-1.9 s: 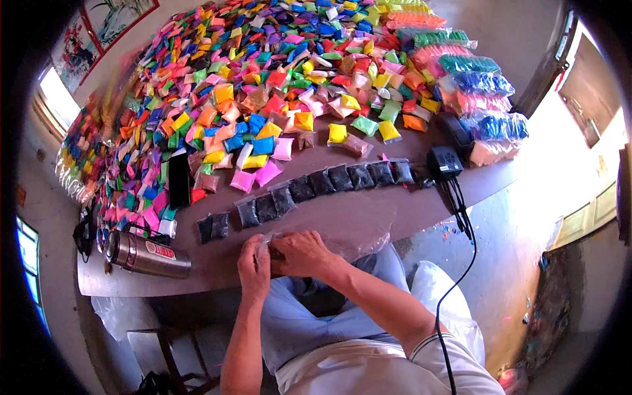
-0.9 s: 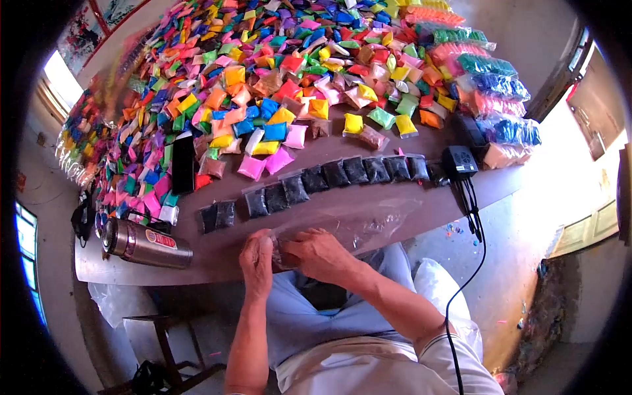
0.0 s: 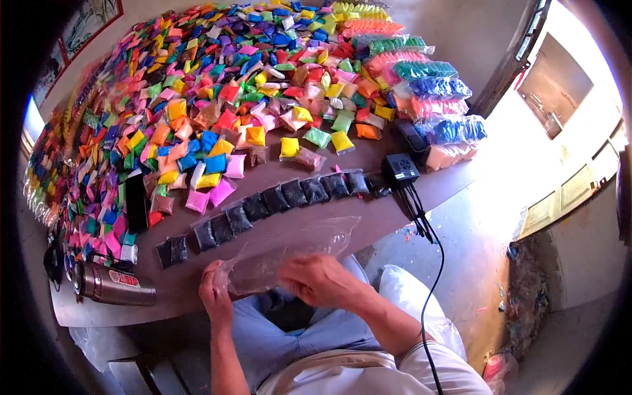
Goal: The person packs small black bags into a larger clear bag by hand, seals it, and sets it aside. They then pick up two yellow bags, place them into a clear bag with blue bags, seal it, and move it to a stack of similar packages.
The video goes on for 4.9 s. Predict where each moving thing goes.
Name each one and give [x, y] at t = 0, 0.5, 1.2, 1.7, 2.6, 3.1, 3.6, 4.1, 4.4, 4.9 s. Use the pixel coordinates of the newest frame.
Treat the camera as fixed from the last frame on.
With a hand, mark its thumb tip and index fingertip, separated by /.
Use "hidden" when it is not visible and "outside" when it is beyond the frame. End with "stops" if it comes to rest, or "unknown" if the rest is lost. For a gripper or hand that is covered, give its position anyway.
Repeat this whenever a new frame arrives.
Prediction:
large clear plastic bag: [286, 255] [286, 262] [287, 259] [287, 257] [285, 239] [273, 237] [272, 241] [272, 247] [273, 241] [272, 242]
small black packet: [377, 185] [376, 185] [381, 170] [358, 179] [234, 260] [230, 276] [235, 275] [241, 273] stops
small black packet: [357, 183] [357, 183] [357, 183] [356, 186] [230, 265] [223, 278] [229, 278] [233, 276] stops
small black packet: [336, 186] [336, 186] [336, 186] [336, 186] [336, 186] [336, 186] [336, 186] [336, 186] [331, 182] [318, 179]
right hand: [288, 282]/[288, 276] [383, 185]/[388, 185] [373, 178]/[380, 185] [354, 183]/[364, 181] [233, 276]/[242, 252] [244, 286]/[239, 261] [245, 288]/[238, 264] [291, 251]/[287, 241] [335, 183]/[347, 180] [314, 185]/[326, 189]

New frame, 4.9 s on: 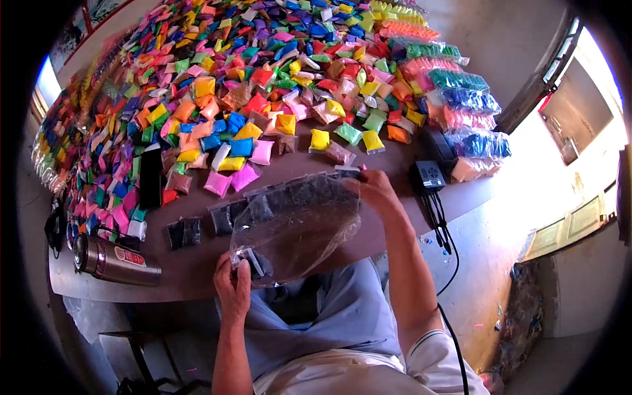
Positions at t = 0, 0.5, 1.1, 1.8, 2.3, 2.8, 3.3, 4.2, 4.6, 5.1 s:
small black packet: [348, 176] [360, 174] [278, 256] stops
small black packet: [340, 187] [358, 179] [269, 260] stops
small black packet: [318, 189] [318, 189] [318, 189] [318, 189] [318, 189] [321, 188] [305, 178] [319, 229] [299, 251] [297, 251]
small black packet: [298, 193] [298, 193] [298, 193] [298, 193] [298, 193] [298, 193] [298, 193] [310, 237] [289, 256] [287, 255]
right hand: [343, 181]/[353, 187] [349, 187]/[360, 178] [279, 269]/[287, 237] [278, 278]/[279, 244] [355, 226]/[356, 215] [318, 188]/[335, 185] [305, 186]/[305, 173] [310, 247]/[324, 211] [305, 271]/[303, 225] [305, 272]/[301, 235]

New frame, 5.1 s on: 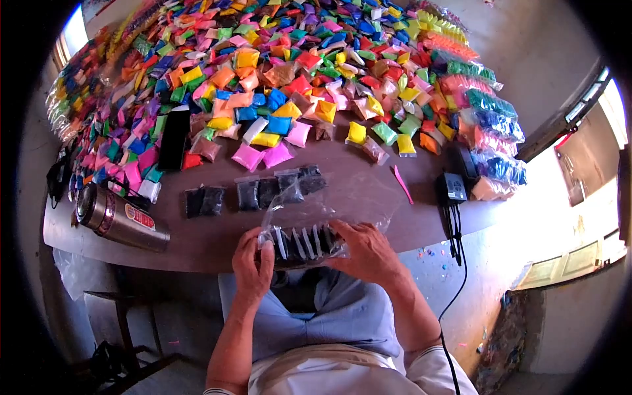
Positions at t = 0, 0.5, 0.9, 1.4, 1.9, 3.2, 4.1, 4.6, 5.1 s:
large clear plastic bag: [324, 222] [319, 231] [323, 224] [315, 231] [312, 233] [321, 228] [314, 229] stops
small black packet: [311, 180] [311, 180] [311, 180] [311, 181] [290, 186] [346, 236] hidden hidden hidden
small black packet: [289, 187] [289, 187] [289, 187] [289, 187] [289, 194] [336, 239] hidden hidden hidden
small black packet: [268, 192] [268, 192] [268, 192] [268, 192] [268, 192] [268, 192] [268, 192] [272, 183] [258, 184]
right hand: [330, 260]/[332, 223] [349, 257]/[345, 247] [372, 147]/[365, 144] [318, 183]/[318, 167] [295, 194]/[296, 179] [349, 247]/[363, 228] [263, 173]/[267, 163] [275, 188]/[280, 175] [256, 187]/[257, 167]

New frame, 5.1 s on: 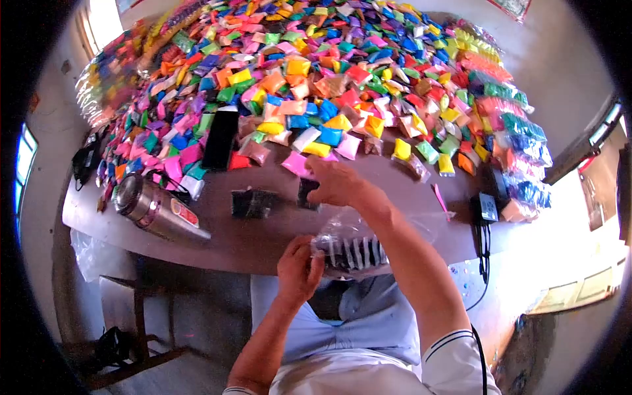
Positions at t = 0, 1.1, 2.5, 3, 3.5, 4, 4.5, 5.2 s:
large clear plastic bag: [360, 243] [371, 240] [375, 241] [370, 238] [370, 243] [368, 244] [370, 237] [370, 230]
small black packet: [311, 192] [406, 241] [403, 246] [406, 244] [402, 242] hidden hidden hidden
small black packet: [307, 197] [395, 245] [393, 248] [395, 246] [392, 245] hidden hidden hidden
small black packet: [261, 204] [261, 204] [257, 202] [438, 221] [417, 239] stops
small black packet: [241, 203] [241, 203] [241, 203] [241, 203] [241, 203] [241, 203] [236, 202] [329, 272]
right hand: [309, 195]/[311, 175] [410, 251]/[415, 250] [258, 201]/[260, 198] [438, 231]/[450, 231] [421, 245]/[427, 242] [430, 241]/[432, 238] [239, 209]/[236, 197] [335, 279]/[341, 258]

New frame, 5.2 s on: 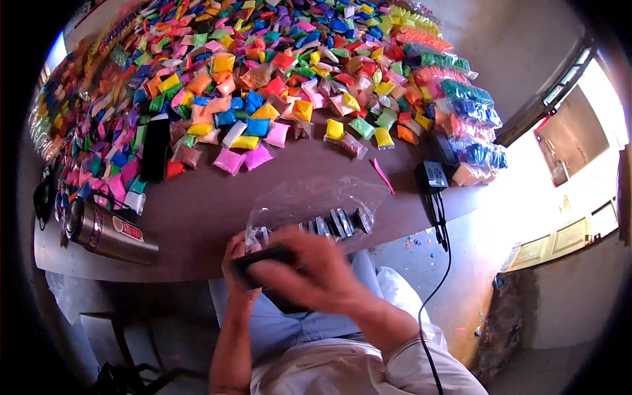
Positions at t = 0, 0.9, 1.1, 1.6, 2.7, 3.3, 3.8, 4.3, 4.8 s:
large clear plastic bag: [311, 215] [303, 224] [302, 224] [305, 230] [306, 228] [310, 226] [310, 223] [301, 215] [300, 214]
small black packet: [259, 265] [338, 222] [336, 220] [330, 229] hidden hidden hidden hidden hidden
left hand: [255, 249]/[254, 245] [256, 246]/[252, 241] [257, 247]/[252, 241] [256, 247]/[254, 241] [248, 246]/[249, 239] [244, 243]/[247, 239] [244, 243]/[248, 244] [230, 214]/[234, 230] [230, 215]/[234, 224]
right hand: [259, 271]/[264, 248] [351, 207]/[344, 219] [349, 205]/[342, 217] [317, 239]/[328, 227] [379, 231]/[399, 205] [365, 232]/[374, 209] [363, 226]/[369, 202] [355, 211]/[358, 205] [303, 259]/[309, 209]

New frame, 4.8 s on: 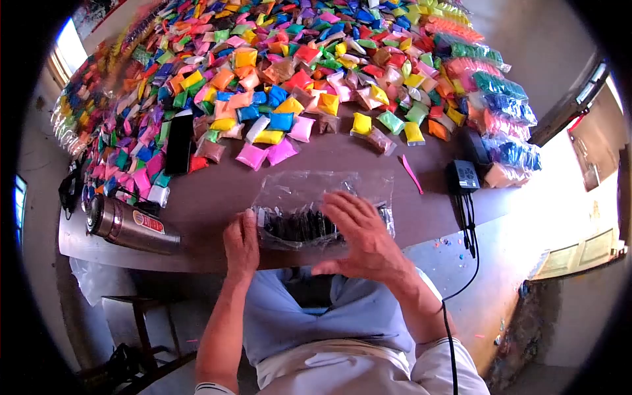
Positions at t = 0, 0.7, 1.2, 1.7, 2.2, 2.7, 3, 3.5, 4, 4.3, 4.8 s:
left hand: [248, 212]/[254, 219] [245, 220]/[244, 220] [299, 218]/[290, 214] [291, 217]/[285, 218] [294, 216]/[286, 222] [295, 217]/[286, 224] [294, 217]/[285, 222] [293, 218]/[285, 224] stops
right hand: [316, 261]/[326, 209] [312, 219]/[314, 217] [311, 219]/[309, 205] [310, 223]/[308, 216] [349, 223]/[356, 202] [328, 228]/[332, 207] [325, 221]/[333, 205] [332, 213]/[333, 198] [370, 219]/[374, 203] [372, 219]/[376, 204] [345, 225]/[347, 206]

